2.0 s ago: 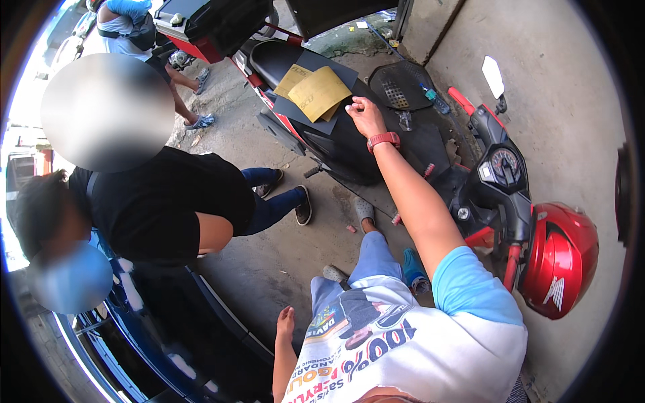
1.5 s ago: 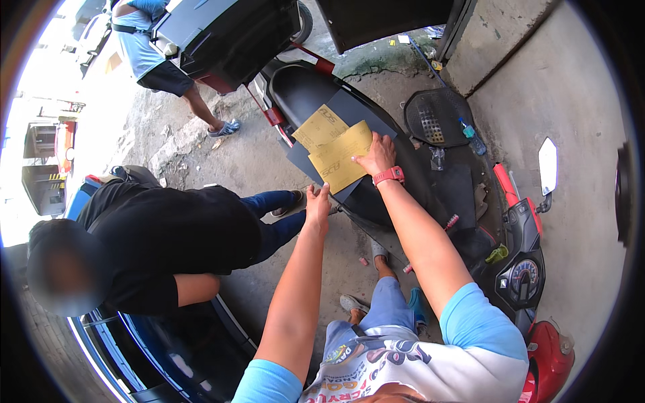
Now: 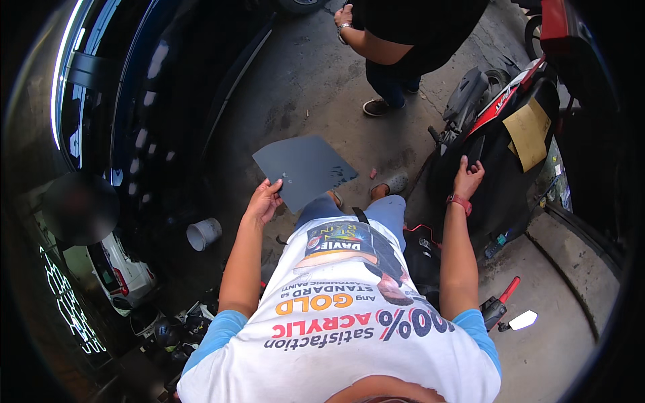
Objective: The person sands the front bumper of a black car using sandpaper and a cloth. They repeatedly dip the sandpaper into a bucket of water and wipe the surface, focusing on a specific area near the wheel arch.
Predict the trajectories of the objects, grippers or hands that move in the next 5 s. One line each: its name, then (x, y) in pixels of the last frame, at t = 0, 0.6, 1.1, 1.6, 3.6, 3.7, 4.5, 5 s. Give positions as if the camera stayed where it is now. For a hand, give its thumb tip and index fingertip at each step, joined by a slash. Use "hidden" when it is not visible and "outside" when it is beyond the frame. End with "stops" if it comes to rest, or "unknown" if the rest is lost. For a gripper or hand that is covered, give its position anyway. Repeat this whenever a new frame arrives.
grey sandpaper sheet with yellow backing: (304, 170) (173, 221) (157, 240) (140, 246) (133, 271) (133, 270) (125, 267) (122, 271)
left hand: (280, 179)/(282, 176) (198, 212)/(202, 202) (184, 231)/(183, 226) (169, 240)/(165, 248) (149, 268)/(147, 267) (149, 268)/(147, 266) (137, 257)/(132, 252) (132, 259)/(128, 253)
right hand: (463, 155)/(477, 161) (215, 175)/(231, 165) (184, 208)/(194, 206) (160, 231)/(161, 226) (140, 258)/(143, 257) (140, 258)/(144, 257) (140, 259)/(146, 259) (139, 265)/(144, 266)

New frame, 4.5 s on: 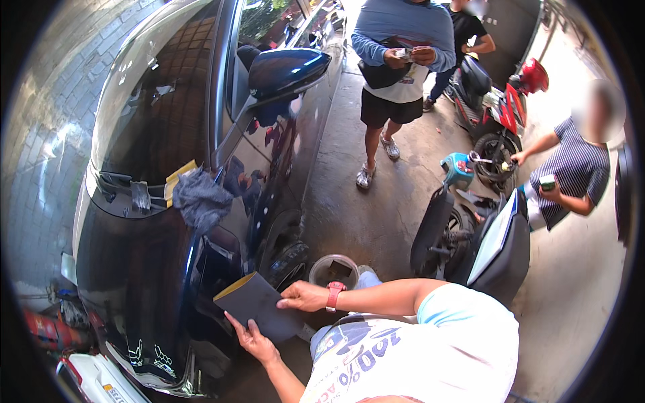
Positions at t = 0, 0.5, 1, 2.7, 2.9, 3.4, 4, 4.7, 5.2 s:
grey sandpaper sheet with yellow backing: (258, 307) (231, 336) (255, 372) outside outside outside outside outside (309, 375)
left hand: (251, 321)/(227, 311) (222, 346)/(202, 330) (242, 378)/(225, 358) outside outside outside outside (296, 391)/(292, 386) (331, 359)/(327, 355)
right hand: (277, 306)/(290, 306) (257, 351)/(271, 353) (279, 386)/(292, 392) outside outside outside outside outside (334, 363)/(335, 357)

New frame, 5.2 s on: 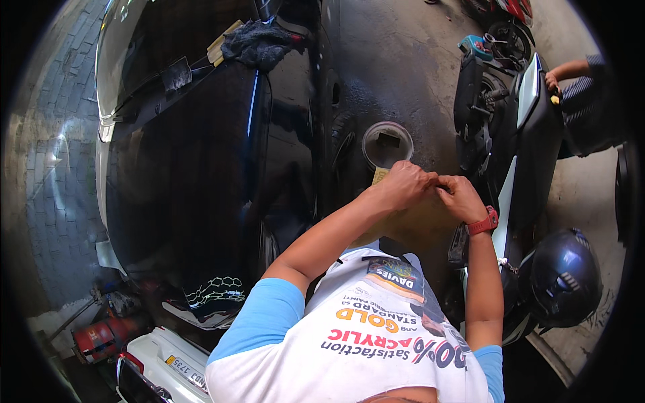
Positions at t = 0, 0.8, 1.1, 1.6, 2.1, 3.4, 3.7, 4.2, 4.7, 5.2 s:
grey sandpaper sheet with yellow backing: (411, 217) (389, 142) (396, 135) (437, 103) (457, 109) (409, 83) (410, 87) (407, 104) stops
half sheet of yellow-backed sandpaper: hidden hidden hidden (386, 104) (287, 92) (187, 52) stops
left hand: (431, 185)/(425, 184) (350, 96)/(347, 113) (338, 95)/(342, 107) (397, 119)/(377, 82) (295, 106)/(249, 90) (422, 121)/(411, 82) (404, 93)/(389, 75) (401, 95)/(383, 85) (407, 100)/(394, 92) (392, 93)/(392, 99)
right hand: (437, 187)/(435, 182) (438, 106)/(432, 99) (436, 120)/(429, 118) (457, 85)/(447, 80) (472, 109)/(471, 102) (417, 89)/(410, 83) (417, 91)/(409, 90) (417, 101)/(409, 95) (424, 94)/(419, 95) (421, 91)/(416, 92)

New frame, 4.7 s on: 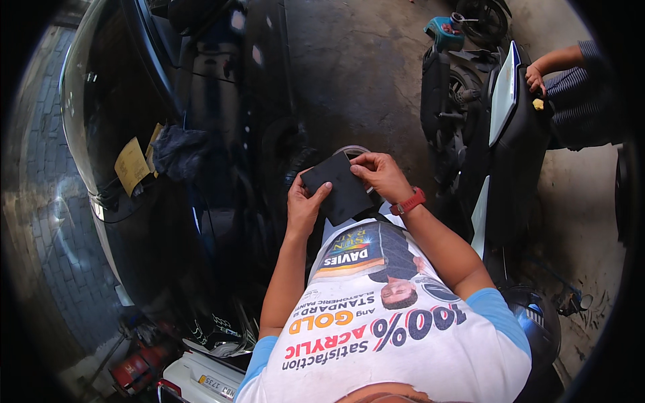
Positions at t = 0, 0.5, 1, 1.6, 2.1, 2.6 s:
grey sandpaper sheet with yellow backing: (337, 187) (334, 188) (334, 177) (337, 166) (332, 186) (324, 192)
left hand: (331, 184)/(320, 170) (314, 180)/(317, 183) (310, 175)/(318, 191) (327, 189)/(332, 203) (335, 184)/(305, 156) (309, 168)/(310, 160)
right hand: (352, 168)/(349, 167) (348, 167)/(345, 165) (349, 155)/(348, 154) (355, 143)/(355, 143) (332, 173)/(331, 166) (339, 165)/(335, 165)

